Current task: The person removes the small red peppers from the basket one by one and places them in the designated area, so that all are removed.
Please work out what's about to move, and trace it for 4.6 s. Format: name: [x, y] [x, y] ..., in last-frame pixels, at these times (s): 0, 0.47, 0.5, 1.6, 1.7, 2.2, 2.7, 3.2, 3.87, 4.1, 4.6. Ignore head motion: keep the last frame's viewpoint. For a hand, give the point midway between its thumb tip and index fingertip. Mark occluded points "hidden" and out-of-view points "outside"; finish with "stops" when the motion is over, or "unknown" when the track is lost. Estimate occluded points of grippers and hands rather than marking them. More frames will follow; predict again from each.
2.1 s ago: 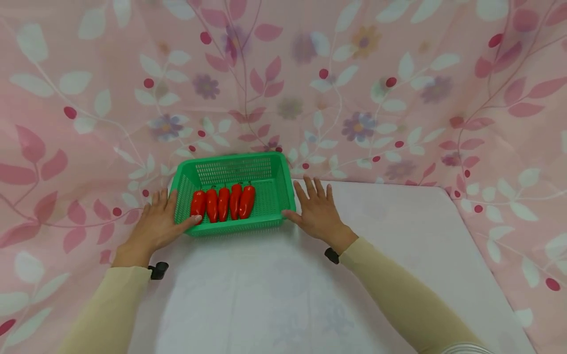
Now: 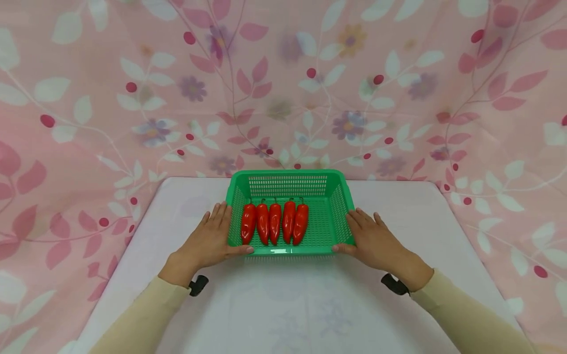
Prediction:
small red pepper: [300, 223] [300, 223] [300, 223] [300, 224] [300, 224] [299, 221] [300, 216] [300, 208] [313, 192] [326, 186] [367, 179]
right hand: [340, 232] [308, 195] [306, 194] [298, 211] [296, 210] [295, 206] [294, 203] [297, 194] [311, 178] [324, 171] [365, 165]

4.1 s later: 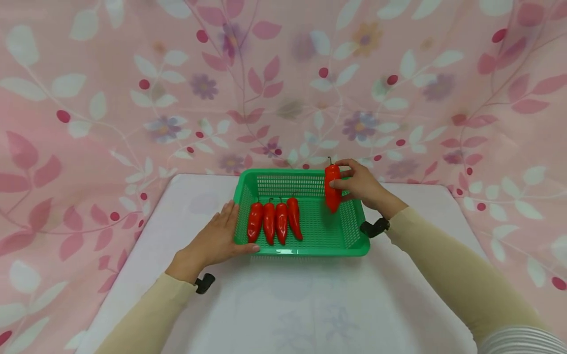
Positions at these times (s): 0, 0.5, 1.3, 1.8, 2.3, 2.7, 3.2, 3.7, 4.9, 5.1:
small red pepper: [333, 188] [376, 182] [377, 203] [371, 207] [371, 207] [371, 206] stops
right hand: [331, 173] [374, 167] [375, 194] [368, 198] [367, 199] [368, 200] [371, 196] [372, 186] [294, 192] [290, 197]

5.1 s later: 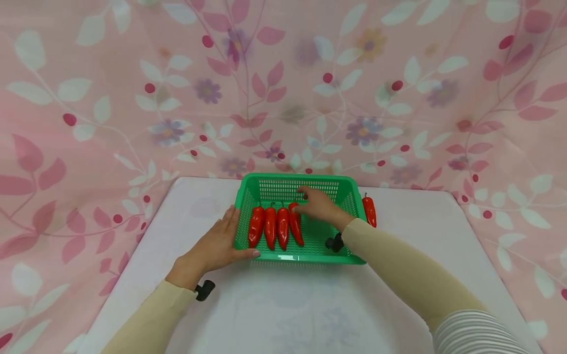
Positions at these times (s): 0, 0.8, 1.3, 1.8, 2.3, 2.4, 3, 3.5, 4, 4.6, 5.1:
small red pepper: [295, 223] [296, 225] [303, 224] [305, 216] [313, 208] [316, 207] [330, 202] [351, 193] [376, 189] [388, 201] [388, 209]
right hand: [293, 201] [286, 213] [294, 212] [300, 202] [309, 194] [312, 193] [327, 187] [349, 177] [373, 175] [385, 190] [385, 198]

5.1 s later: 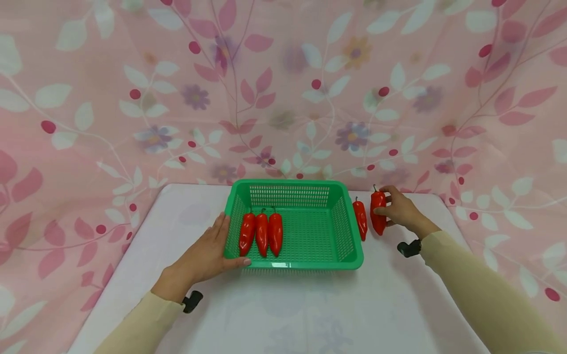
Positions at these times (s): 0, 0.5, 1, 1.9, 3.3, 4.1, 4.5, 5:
right hand: [375, 202] [373, 206] [371, 209] [370, 211] [367, 196] [310, 185] [284, 199] [273, 215]

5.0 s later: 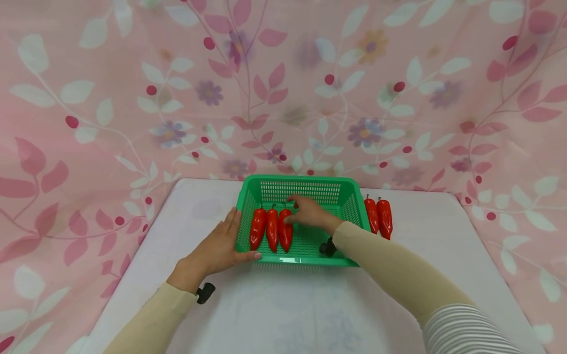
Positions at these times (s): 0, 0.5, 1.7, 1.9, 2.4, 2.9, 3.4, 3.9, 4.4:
small red pepper: [286, 229] [285, 229] [304, 222] [304, 220] [306, 214] [310, 209] [315, 205] [324, 200] [341, 194]
right hand: [283, 211] [279, 217] [298, 211] [298, 210] [300, 203] [306, 196] [311, 192] [320, 186] [339, 180]

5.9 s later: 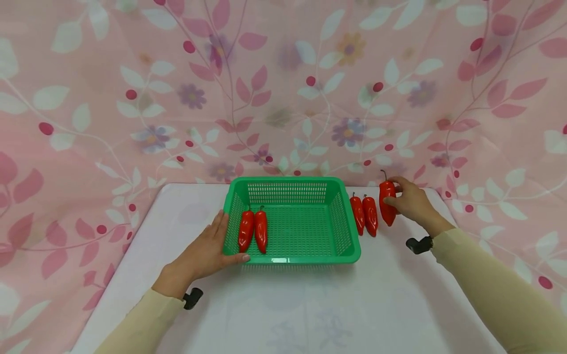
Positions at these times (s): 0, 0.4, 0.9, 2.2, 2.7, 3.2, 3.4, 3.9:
small red pepper: [387, 203] [390, 207] [388, 211] [381, 216] stops
right hand: [385, 191] [386, 196] [385, 201] [381, 207] [382, 202] [369, 191] [358, 185] [319, 183]

